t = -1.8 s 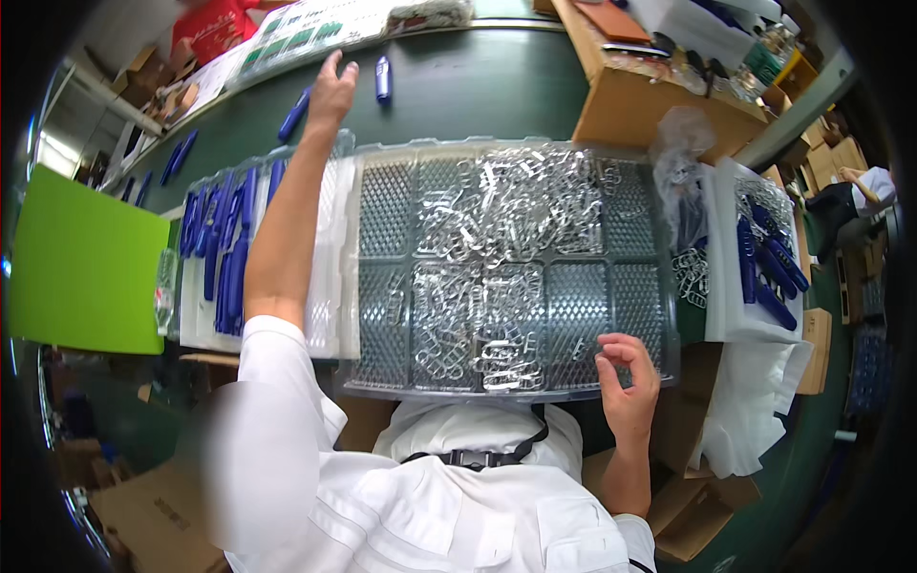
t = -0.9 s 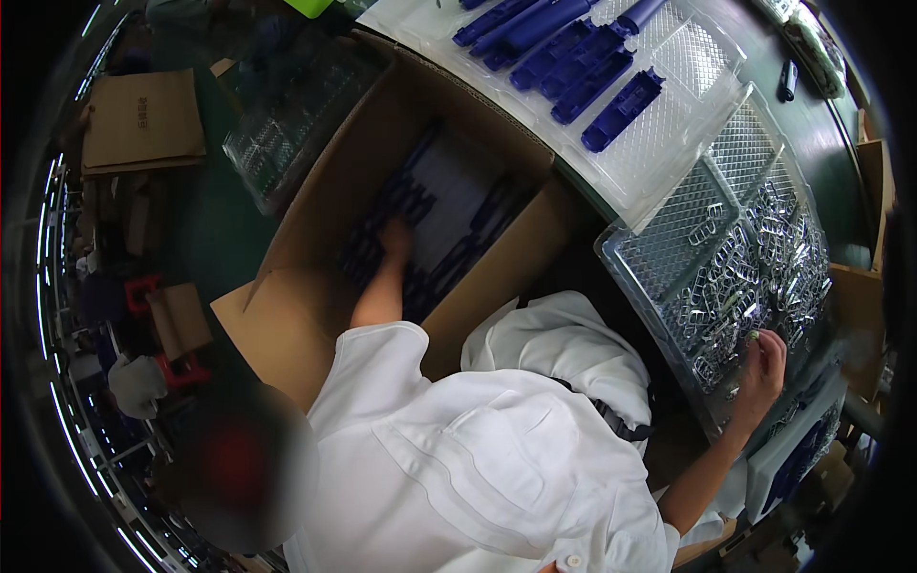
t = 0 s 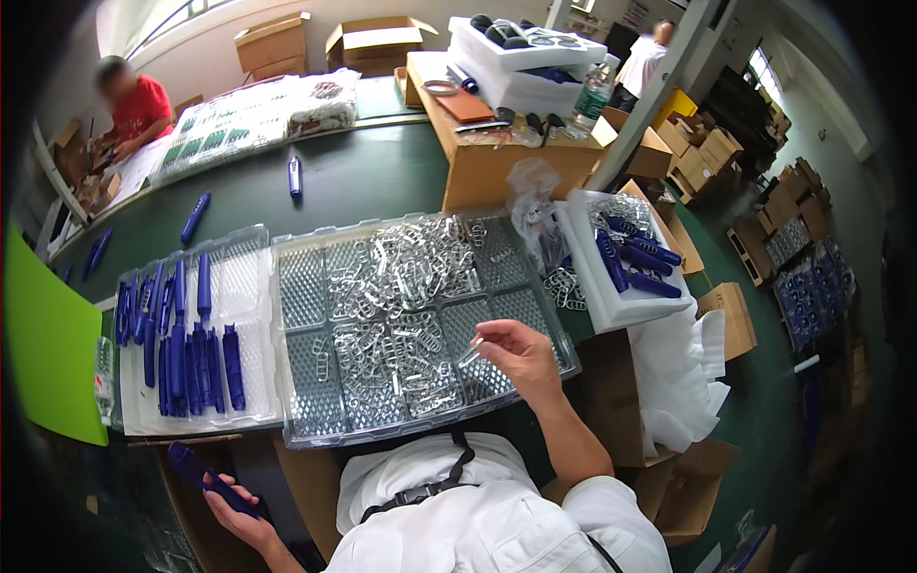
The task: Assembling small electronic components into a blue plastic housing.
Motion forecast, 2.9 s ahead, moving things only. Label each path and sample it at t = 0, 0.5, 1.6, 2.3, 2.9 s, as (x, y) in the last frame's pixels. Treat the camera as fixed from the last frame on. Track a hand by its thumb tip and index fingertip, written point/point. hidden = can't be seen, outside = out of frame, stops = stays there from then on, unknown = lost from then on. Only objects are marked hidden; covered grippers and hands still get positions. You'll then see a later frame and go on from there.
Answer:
blue plastic housing: (215, 483) (454, 383) stops
small chrome button frame: (471, 351) (491, 364) (460, 375) (451, 384) hidden
left hand: (206, 491)/(208, 469) (432, 387)/(459, 374) (447, 408)/(464, 379) (451, 388)/(457, 399) (429, 405)/(440, 383)
right hand: (480, 345)/(477, 332) (503, 360)/(509, 349) (474, 363)/(480, 358) (458, 376)/(470, 352) (469, 372)/(486, 347)

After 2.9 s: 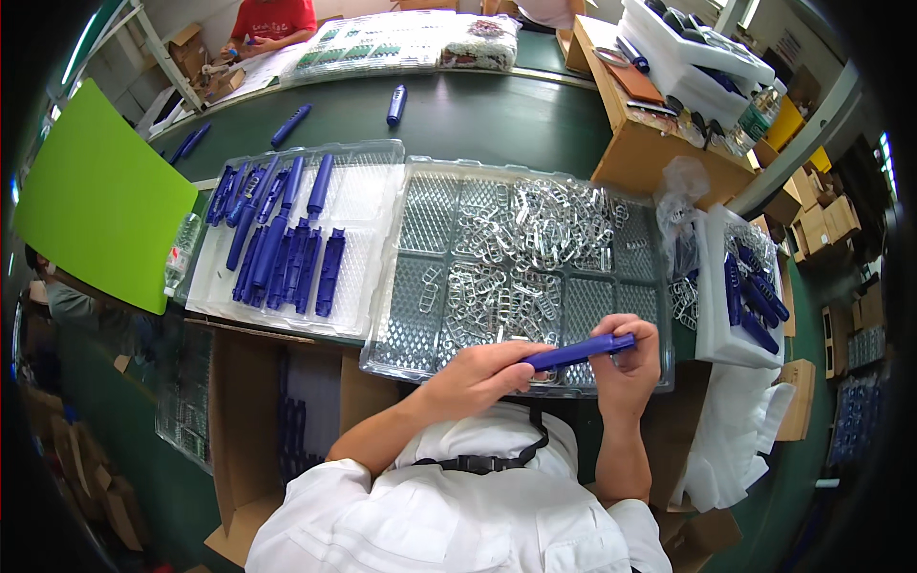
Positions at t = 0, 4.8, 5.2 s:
left hand: (534, 369)/(551, 350) (311, 415)/(310, 413) (364, 378)/(353, 375)
right hand: (583, 348)/(610, 328) (577, 288)/(575, 284) (573, 293)/(574, 280)

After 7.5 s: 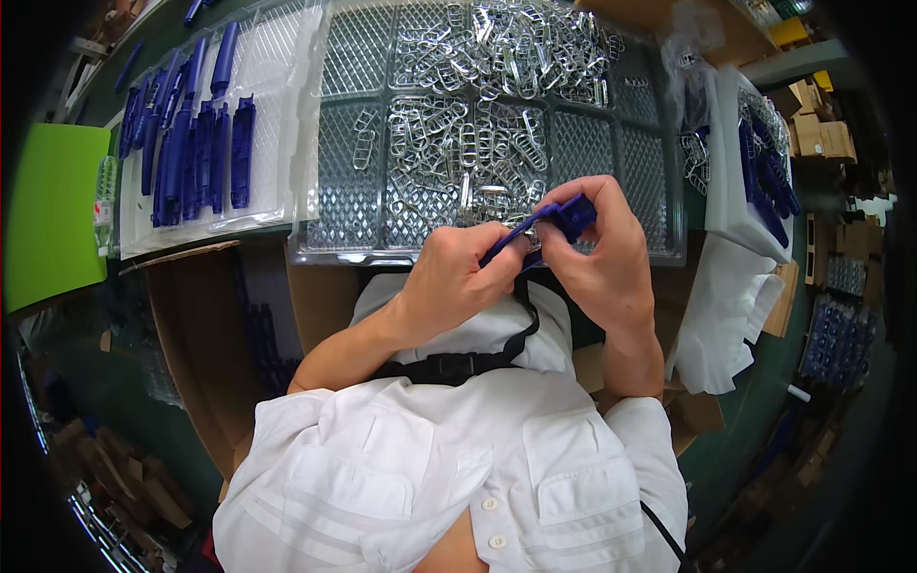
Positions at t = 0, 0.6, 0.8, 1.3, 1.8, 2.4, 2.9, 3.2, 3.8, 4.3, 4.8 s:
blue plastic housing: (533, 235) (552, 251) (539, 246) (524, 222) outside hidden hidden hidden hidden (138, 58) (138, 58)
small chrome button frame: (532, 239) (555, 242) (564, 243) (555, 222) outside hidden hidden hidden hidden hidden hidden
blue plastic housing: hidden hidden hidden hidden hidden hidden hidden hidden (252, 319) (454, 250) (504, 248)
small chrome button frame: hidden hidden hidden hidden hidden hidden hidden (552, 151) (550, 176) (509, 244) (496, 247)
left hand: (516, 247)/(510, 262) (504, 275)/(519, 226) (500, 277)/(508, 212) (488, 249)/(484, 179) outside (155, 286)/(145, 282) (277, 338)/(272, 337) (283, 325)/(267, 327) (262, 333)/(247, 333) (398, 264)/(449, 234) (470, 278)/(504, 253)
right hand: (543, 224)/(556, 197) (585, 238)/(616, 217) (597, 242)/(623, 222) (601, 210)/(621, 188) (589, 205)/(598, 187) (542, 136)/(537, 120) (567, 113)/(557, 102) (583, 151)/(577, 130) (571, 164)/(566, 148) (535, 232)/(539, 210) (527, 230)/(528, 218)

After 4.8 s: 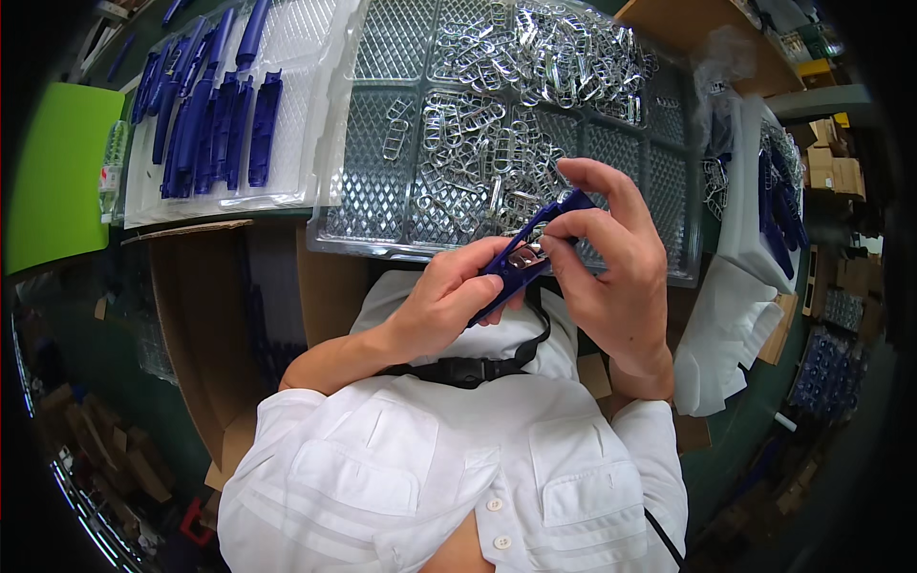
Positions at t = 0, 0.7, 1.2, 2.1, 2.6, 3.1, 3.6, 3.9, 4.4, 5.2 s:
blue plastic housing: (526, 254) (536, 246) (533, 239) (517, 154) outside outside stops
small chrome button frame: (527, 254) (532, 252) (534, 242) (553, 149) outside hidden hidden hidden hidden hidden
blue plastic housing: hidden hidden hidden hidden hidden hidden hidden hidden (250, 303) (502, 234)
small chrome button frame: hidden hidden hidden hidden hidden hidden (574, 201) (569, 203) (575, 207) (594, 255)
left hand: (496, 281)/(530, 259) (520, 264)/(520, 258) (519, 253)/(507, 256) (478, 189)/(480, 123) outside (129, 265)/(116, 254) (272, 318)/(266, 322) (279, 313)/(259, 311) (263, 306)/(235, 298) (489, 271)/(477, 209)
right hand: (559, 240)/(563, 228) (553, 238)/(572, 202) (550, 231)/(572, 207) (561, 232)/(564, 202) (558, 212)/(560, 203) (575, 194)/(574, 177) (591, 193)/(584, 177) (586, 191)/(586, 179) (598, 199)/(597, 184) (608, 253)/(623, 234)

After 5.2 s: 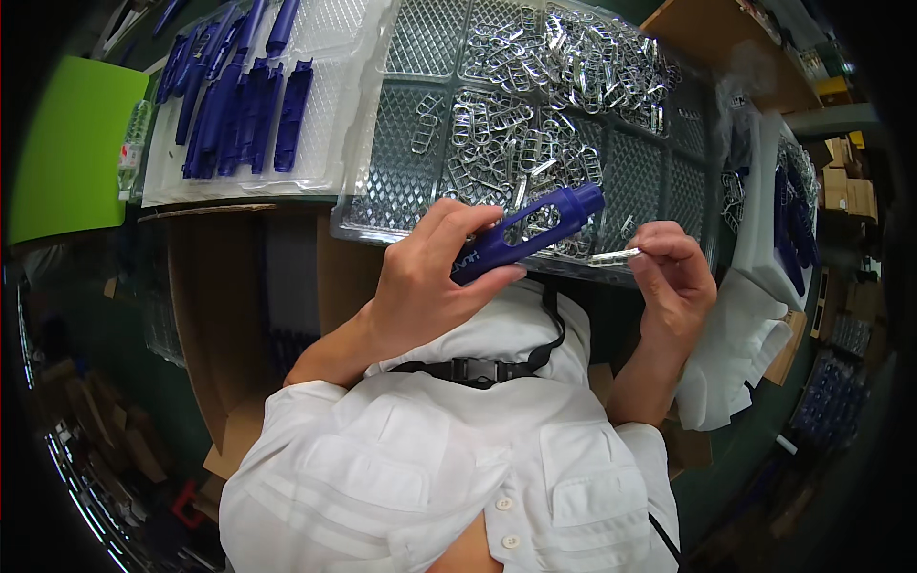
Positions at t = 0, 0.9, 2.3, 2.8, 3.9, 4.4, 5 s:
blue plastic housing: (526, 232) (575, 246) (641, 228) (585, 121) hidden hidden hidden
small chrome button frame: (613, 258) (565, 249) (595, 260) (582, 155) hidden hidden hidden
left hand: (510, 269)/(503, 207) (534, 255)/(561, 248) (527, 290)/(543, 226) (507, 186)/(515, 115) (195, 283)/(187, 273) (301, 265)/(310, 266) (265, 252)/(259, 250)
right hand: (627, 257)/(642, 239) (590, 242)/(598, 233) (620, 256)/(643, 236) (580, 234)/(591, 209) (599, 201)/(588, 183) (587, 210)/(583, 196) (585, 210)/(594, 196)

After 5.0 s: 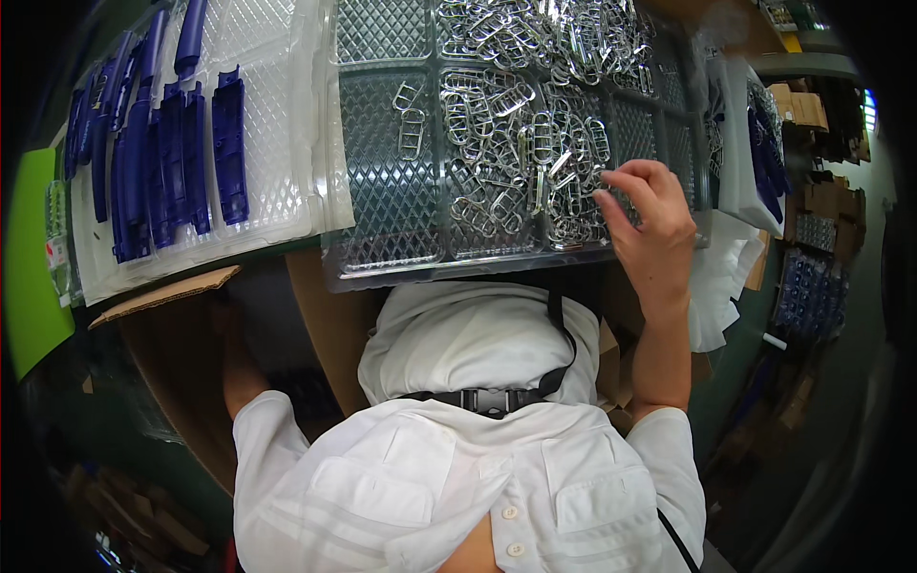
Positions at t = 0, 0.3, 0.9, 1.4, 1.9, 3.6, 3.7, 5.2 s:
blue plastic housing: hidden hidden (225, 360) (603, 232) (664, 243) (654, 256) (653, 255) outside
small chrome button frame: hidden hidden (615, 179) (712, 255) (683, 238) (678, 252) (680, 250) outside
left hand: (229, 292)/(222, 292) (231, 304)/(218, 305) (229, 388)/(236, 352) (575, 262)/(596, 238) (631, 259)/(640, 237) (620, 293)/(636, 229) (619, 292)/(636, 227) outside
right hand: (605, 192)/(614, 176) (579, 196)/(588, 186) (625, 173)/(618, 153) (716, 250)/(737, 231) (701, 228)/(716, 221) (682, 239)/(719, 233) (683, 235)/(721, 230) (682, 197)/(695, 186)

